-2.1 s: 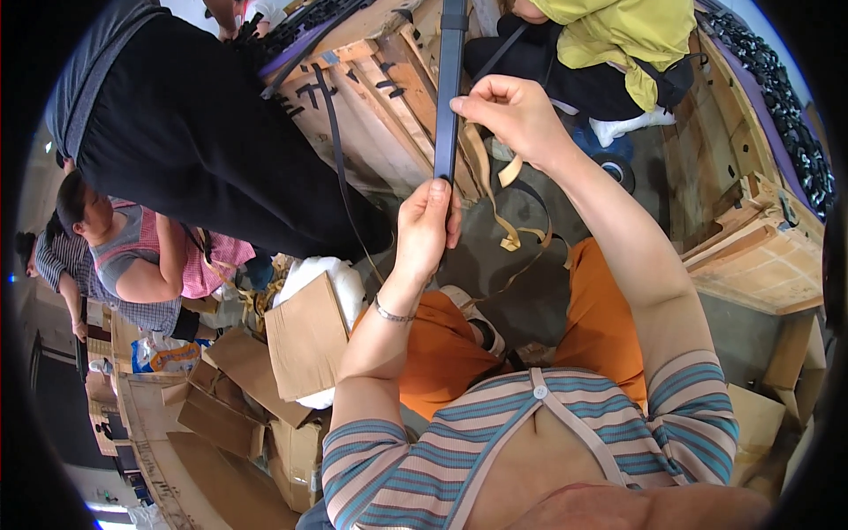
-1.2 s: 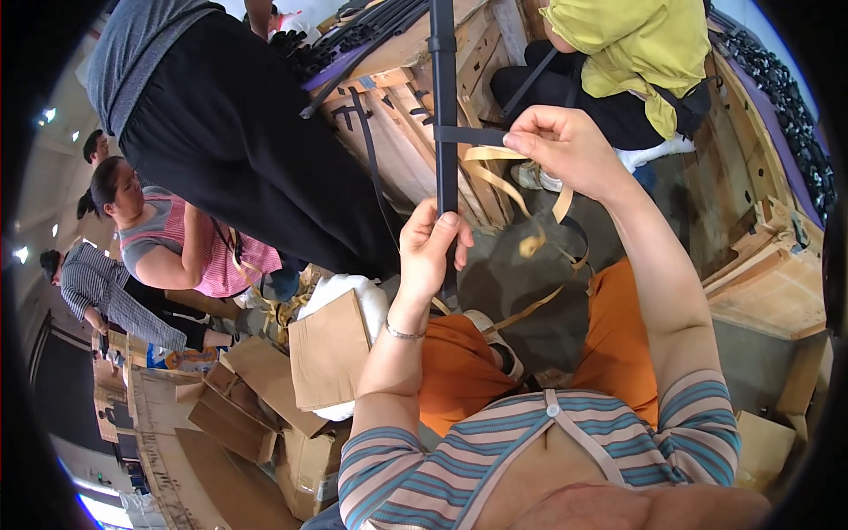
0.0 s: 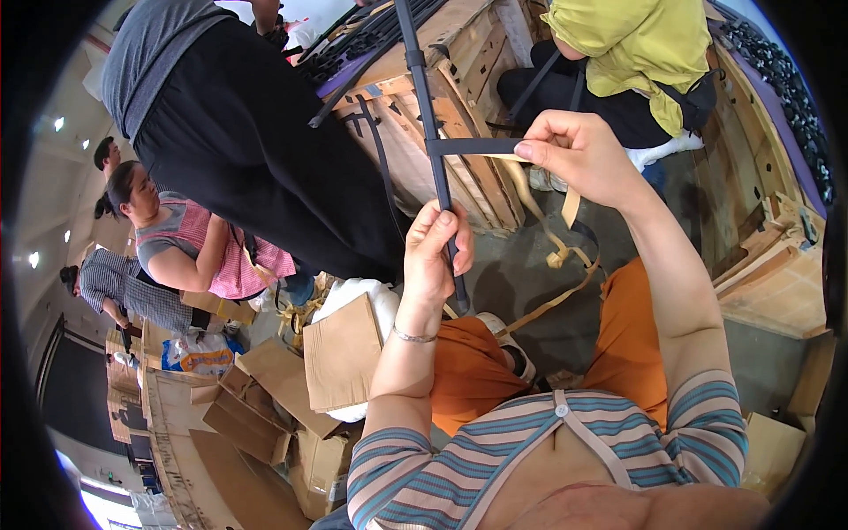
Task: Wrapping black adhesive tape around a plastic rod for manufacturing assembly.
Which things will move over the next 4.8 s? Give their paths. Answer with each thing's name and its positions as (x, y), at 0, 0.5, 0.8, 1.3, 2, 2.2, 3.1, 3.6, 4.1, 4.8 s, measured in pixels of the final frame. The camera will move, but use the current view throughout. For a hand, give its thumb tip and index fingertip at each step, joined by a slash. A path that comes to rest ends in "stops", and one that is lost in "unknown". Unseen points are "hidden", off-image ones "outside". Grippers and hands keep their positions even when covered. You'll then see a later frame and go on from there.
black plastic rod: (431, 136) (410, 142) (412, 145) (441, 143) (469, 143) (458, 163) (521, 134) (487, 121) (432, 126) (435, 161)
black adhesive tape strip with yellow backing: (511, 154) (511, 152) (511, 154) (524, 198) (510, 212) (504, 233) (467, 122) (510, 170) (487, 221) (479, 208)
left hand: (445, 211)/(459, 212) (410, 222)/(451, 228) (409, 228)/(451, 242) (433, 229)/(475, 251) (458, 224)/(494, 253) (453, 272)/(493, 302) (494, 232)/(519, 253) (485, 231)/(495, 247) (487, 225)/(472, 229) (429, 215)/(460, 214)
right hand: (520, 149)/(531, 157) (521, 146)/(543, 158) (521, 145)/(546, 156) (490, 175)/(489, 165) (481, 171)/(485, 186) (464, 169)/(461, 193) (526, 111)/(506, 113) (522, 143)/(526, 155) (493, 220)/(508, 225) (478, 193)/(487, 207)

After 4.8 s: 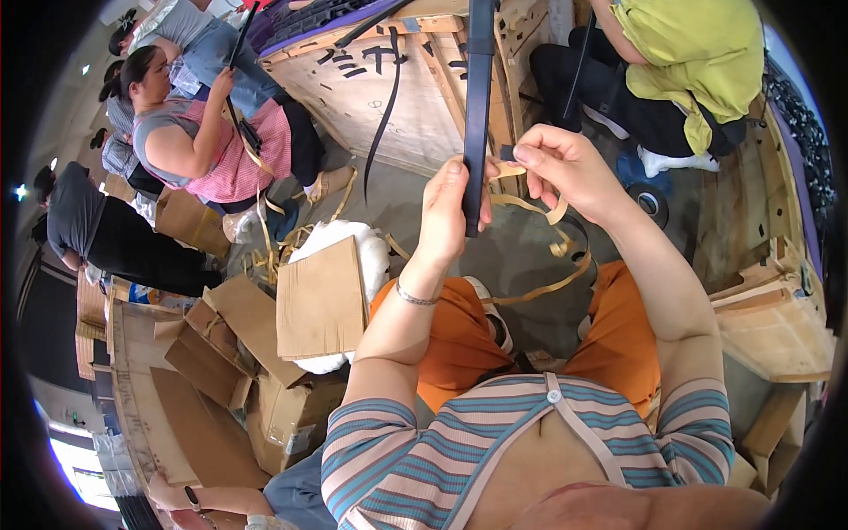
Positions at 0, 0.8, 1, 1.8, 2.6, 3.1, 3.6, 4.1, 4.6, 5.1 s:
black plastic rod: (477, 106) (490, 95) (491, 96) (491, 98) (475, 66) (450, 72) (455, 72) (468, 85) (443, 86) (475, 94)
black adhesive tape strip with yellow backing: (514, 166) (516, 179) (519, 181) (520, 186) (521, 169) (542, 160) (542, 163) (546, 172) (544, 166) (533, 180)
left hand: (459, 160)/(491, 167) (456, 163)/(495, 183) (459, 162)/(494, 181) (461, 165)/(495, 189) (485, 182)/(480, 173) (458, 159)/(488, 159) (460, 157)/(477, 157) (451, 175)/(487, 179) (414, 160)/(470, 162) (432, 161)/(487, 189)
right hand: (518, 150)/(521, 167) (510, 149)/(513, 158) (507, 148)/(511, 159) (499, 149)/(503, 158) (521, 146)/(534, 161) (543, 139)/(551, 154) (546, 146)/(556, 159) (554, 155)/(566, 168) (557, 157)/(576, 174) (532, 160)/(535, 170)

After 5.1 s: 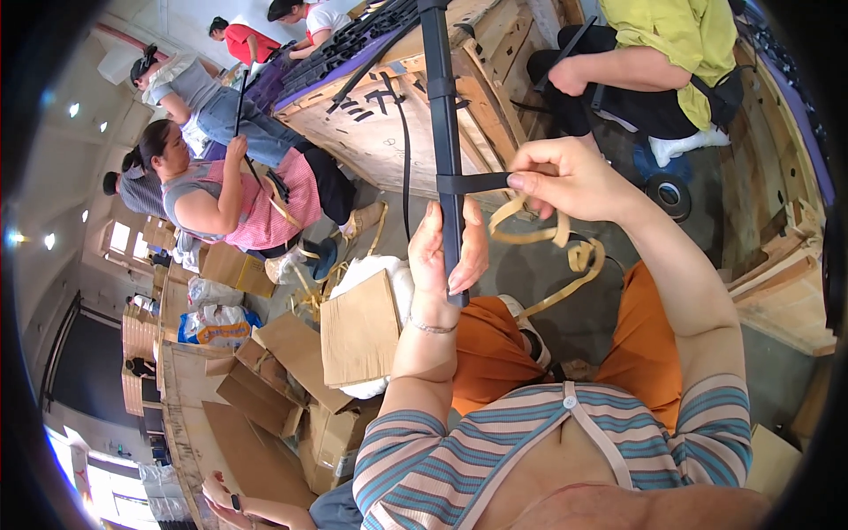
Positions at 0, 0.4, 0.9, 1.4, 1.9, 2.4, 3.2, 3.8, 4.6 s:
black plastic rod: (445, 132) (461, 134) (468, 157) (501, 141) (504, 81) (401, 52) (288, 35) (298, 43) hidden
black adhesive tape strip with yellow backing: (517, 199) (560, 249) (518, 145) (525, 128) (524, 137) (545, 156) (546, 173) (557, 237) (552, 238)
left hand: (420, 200)/(470, 217) (438, 199)/(486, 211) (436, 237)/(487, 293) (482, 178)/(522, 212) (520, 191)/(525, 212) (414, 154)/(413, 153) (337, 82)/(328, 71) (325, 57)/(317, 53) (361, 13)/(358, 22)
right hand: (512, 181)/(519, 189) (492, 185)/(497, 194) (512, 92)/(466, 126) (487, 138)/(496, 153) (496, 149)/(497, 148) (537, 177)/(545, 175) (537, 189)/(543, 188) (560, 253)/(562, 249) (556, 250)/(560, 248)

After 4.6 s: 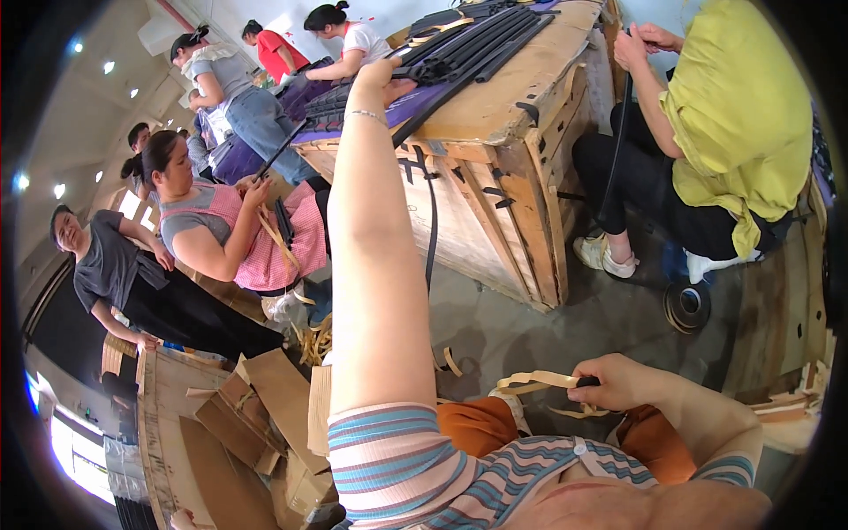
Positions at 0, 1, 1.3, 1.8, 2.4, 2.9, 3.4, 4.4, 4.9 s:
black plastic rod: hidden (401, 203) (426, 253) (526, 290) (531, 295) (563, 306) (560, 312) (571, 345) (569, 351)
black adhesive tape strip with yellow backing: (570, 382) (581, 368) (592, 353) (637, 290) (642, 343) (612, 337) (594, 333) (629, 341) (651, 325)
left hand: (396, 53)/(392, 62) (433, 265)/(453, 266) (458, 313)/(510, 314) (531, 315)/(526, 316) (518, 313)/(542, 322) (537, 330)/(550, 334) (538, 334)/(553, 339) (565, 327)/(573, 356) (563, 343)/(577, 359)
right hand: (571, 399)/(575, 390) (592, 378)/(603, 379) (610, 356)/(609, 370) (652, 302)/(657, 317) (650, 321)/(648, 328) (624, 321)/(628, 319) (605, 319)/(611, 319) (629, 288)/(638, 302) (654, 308)/(661, 321)

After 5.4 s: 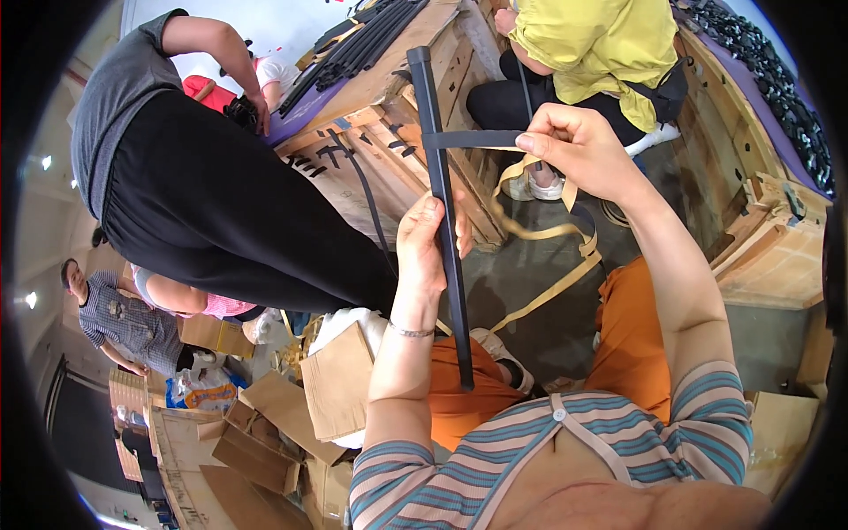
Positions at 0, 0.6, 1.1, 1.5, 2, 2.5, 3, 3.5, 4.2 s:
black plastic rod: (444, 215) (430, 220) (453, 222) (473, 221) (467, 212) (478, 228) (496, 190) (433, 258) (439, 202)
black adhesive tape strip with yellow backing: (523, 154) (522, 160) (517, 176) (558, 228) (517, 222) (522, 227) (511, 124) (464, 243) (486, 200)
left hand: (429, 197)/(461, 200) (415, 209)/(452, 207) (425, 213)/(477, 219) (459, 208)/(497, 215) (443, 246)/(503, 253) (451, 213)/(484, 247) (489, 236)/(506, 251) (439, 219)/(431, 227) (440, 226)/(460, 238)
right hand: (523, 141)/(538, 150) (524, 148)/(546, 158) (515, 159)/(532, 164) (491, 166)/(497, 170) (480, 175)/(483, 190) (462, 165)/(447, 168) (517, 114)/(517, 137) (473, 241)/(483, 248) (487, 192)/(491, 205)

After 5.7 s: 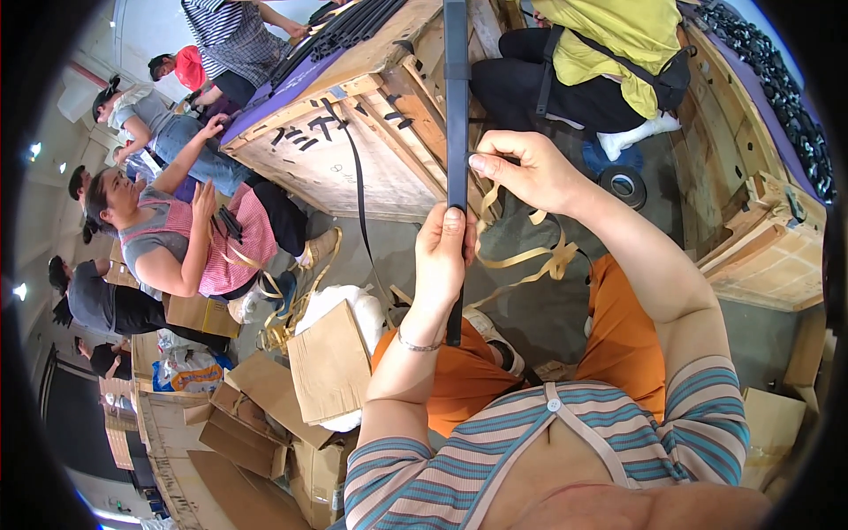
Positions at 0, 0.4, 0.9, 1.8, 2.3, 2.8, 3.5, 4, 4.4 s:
black plastic rod: (457, 170) (457, 169) (457, 169) (459, 166) (460, 165) (444, 160) (436, 162) (402, 178) (409, 181)
black adhesive tape strip with yellow backing: (492, 193) (494, 196) (493, 197) (490, 197) (546, 237) (481, 176) (494, 160) stops
right hand: (473, 163)/(494, 174) (473, 164)/(492, 176) (472, 167)/(490, 178) (472, 166)/(494, 178) (467, 162)/(469, 163) (467, 147)/(468, 156) (489, 145)/(497, 158) (490, 158)/(496, 164) (492, 157)/(497, 162)

